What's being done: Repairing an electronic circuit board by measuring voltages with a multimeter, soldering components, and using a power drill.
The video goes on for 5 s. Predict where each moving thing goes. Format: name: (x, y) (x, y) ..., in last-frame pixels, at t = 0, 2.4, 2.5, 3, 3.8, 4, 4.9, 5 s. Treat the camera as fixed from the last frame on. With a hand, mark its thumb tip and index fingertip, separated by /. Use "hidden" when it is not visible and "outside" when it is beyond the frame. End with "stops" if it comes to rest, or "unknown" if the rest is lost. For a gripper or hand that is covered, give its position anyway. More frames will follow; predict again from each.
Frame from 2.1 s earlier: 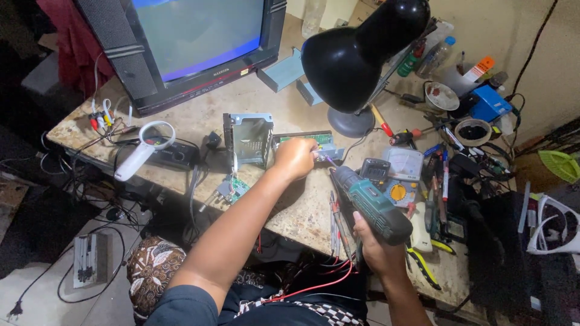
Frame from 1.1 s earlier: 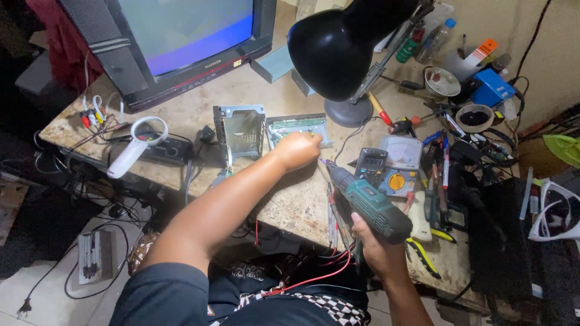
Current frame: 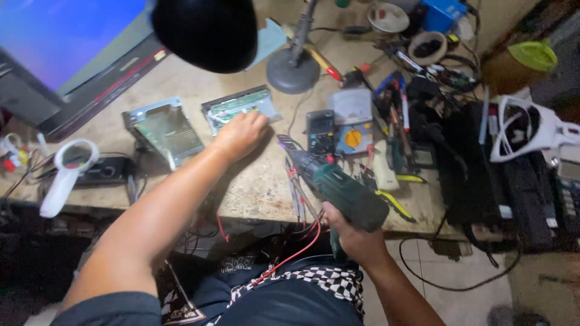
teal cordless drill: (340, 190) (399, 187) (400, 186) (416, 175) (269, 129) (258, 133) (234, 129) (227, 129)
small green circuit board: (237, 114) (245, 120) (245, 120) (246, 138) (237, 155) stops
shallow metal receiver chassis with black front panel: (239, 110) (239, 117) (239, 117) (244, 129) (230, 145) stops
left hand: (262, 130)/(260, 130) (231, 141)/(234, 120) (234, 142)/(238, 136) (249, 152)/(250, 146) (248, 167)/(247, 167) (247, 169)/(248, 174) (250, 183)/(244, 158) (248, 176)/(238, 158)
right hand: (323, 204)/(322, 206) (393, 205)/(373, 211) (392, 200)/(373, 212) (407, 195)/(386, 206) (250, 147)/(267, 148) (234, 156)/(262, 155) (231, 149)/(232, 147) (223, 152)/(222, 146)

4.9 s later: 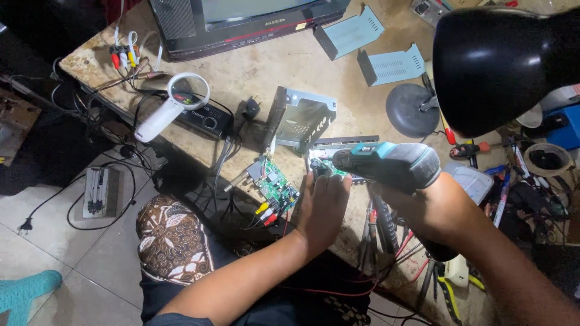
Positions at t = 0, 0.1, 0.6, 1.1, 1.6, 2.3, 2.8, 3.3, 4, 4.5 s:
teal cordless drill: (391, 166) (389, 164) (384, 156) (384, 148) (384, 149) (419, 174) (556, 224) outside (565, 130) (502, 115)
left hand: (333, 199)/(347, 177) (338, 193)/(346, 176) (334, 193)/(346, 176) (331, 195)/(346, 176) (346, 187)/(340, 189) (338, 194)/(337, 186) (409, 180)/(409, 173) (441, 132)/(434, 139) (417, 122)/(421, 127) (408, 149)/(402, 140)
right hand: (382, 187)/(370, 177) (376, 186)/(366, 173) (370, 181)/(365, 156) (367, 164)/(340, 157) (365, 165)/(340, 159) (403, 197)/(410, 206) (525, 249)/(518, 224) (558, 168)/(541, 188) (538, 141)/(517, 155) (496, 134)/(512, 110)

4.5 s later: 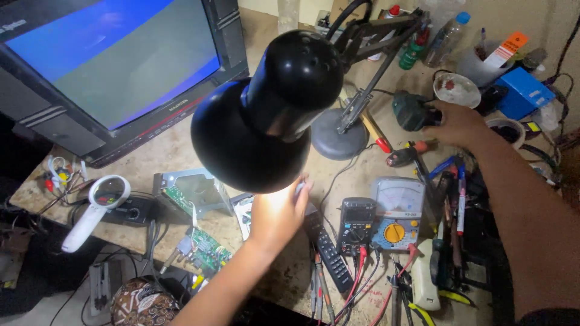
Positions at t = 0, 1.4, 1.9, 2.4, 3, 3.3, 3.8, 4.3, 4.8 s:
teal cordless drill: (417, 112) (404, 133) stops
small green circuit board: (246, 217) (259, 219) (261, 217) (262, 216) (262, 209) (264, 208) (255, 192) (253, 214) (260, 221)
shallow metal receiver chassis with black front panel: (254, 210) (271, 204) (271, 203) (273, 202) (273, 203) (274, 206) (287, 198) (292, 176) (265, 159)
left hand: (308, 185)/(302, 176) (258, 244)/(250, 244) (259, 244)/(249, 243) (256, 238)/(251, 243) (260, 238)/(255, 240) (271, 235)/(253, 223) (262, 197)/(256, 191) (256, 219)/(248, 216) (265, 235)/(258, 231)
right hand: (421, 132)/(432, 102) (279, 203)/(290, 192) (280, 205)/(284, 197) (285, 205)/(287, 194) (281, 185)/(285, 178) (282, 184)/(283, 178) (285, 236)/(280, 222) (309, 175)/(311, 182) (283, 163)/(293, 164)

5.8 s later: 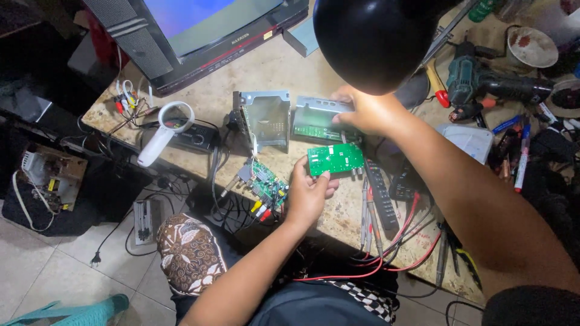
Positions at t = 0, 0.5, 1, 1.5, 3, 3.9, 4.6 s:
small green circuit board: (335, 159) (337, 159) (341, 152) (344, 152) (351, 129) stops
shallow metal receiver chassis with black front panel: (324, 119) (320, 124) (327, 117) (334, 118) (343, 92) (338, 97) (338, 97)
gray multimeter probe with red lead: (375, 228) (375, 228) (375, 228) (375, 228) (375, 228) (375, 228) (374, 301)
left hand: (324, 173)/(306, 156) (326, 177)/(312, 166) (335, 179)/(316, 140) (333, 178)/(318, 135) (342, 90)/(351, 87) (300, 295)/(301, 289) outside
right hand: (338, 119)/(335, 101) (331, 135)/(332, 114) (355, 136)/(356, 102) (373, 219)/(389, 205) (453, 264)/(461, 256) outside (374, 314)/(382, 277)

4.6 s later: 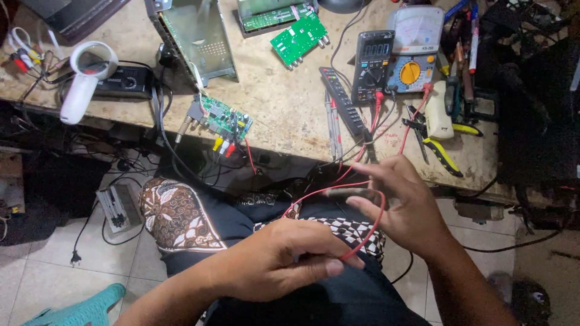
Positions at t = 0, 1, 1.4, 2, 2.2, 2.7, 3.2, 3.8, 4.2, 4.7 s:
black remote control: (343, 103) (343, 102) (342, 102) (336, 91) (501, 82) outside outside hidden hidden hidden
gray multimeter probe with red lead: (349, 192) (444, 221) (482, 233) (401, 232) (399, 237) (419, 227) (431, 198) (263, 93) (254, 74) (252, 75)
gray multimeter probe with black lead: hidden hidden hidden (473, 189) (469, 198) (501, 203) (535, 162) (317, 76) (325, 47) (325, 45)
left hand: (340, 268)/(359, 267) (375, 133)/(395, 62) (378, 127)/(337, 84) (344, 112)/(327, 89) (495, 133)/(495, 85) outside (433, 180)/(486, 145) (269, 73)/(269, 61) (264, 56)/(263, 53) (264, 54)/(269, 54)

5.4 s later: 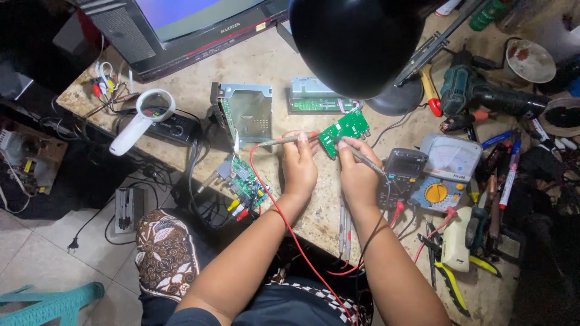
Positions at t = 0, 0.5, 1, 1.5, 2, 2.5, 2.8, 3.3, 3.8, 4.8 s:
gray multimeter probe with black lead: (362, 158) (376, 162) (377, 158) (361, 164) stops
left hand: (302, 134)/(305, 134) (295, 128)/(303, 125) (298, 121)/(306, 117) (298, 135)/(301, 134) (301, 142)/(306, 143) (302, 141)/(306, 143) (303, 140)/(308, 141) (304, 141)/(308, 142) stops
right hand: (343, 144)/(343, 138) (365, 141)/(370, 131) (370, 141)/(376, 131) (340, 145)/(344, 138) (340, 152)/(339, 150) (343, 150)/(340, 150) (340, 150)/(339, 149) (337, 154)/(336, 152) (343, 150)/(340, 149) (341, 149)/(338, 150)

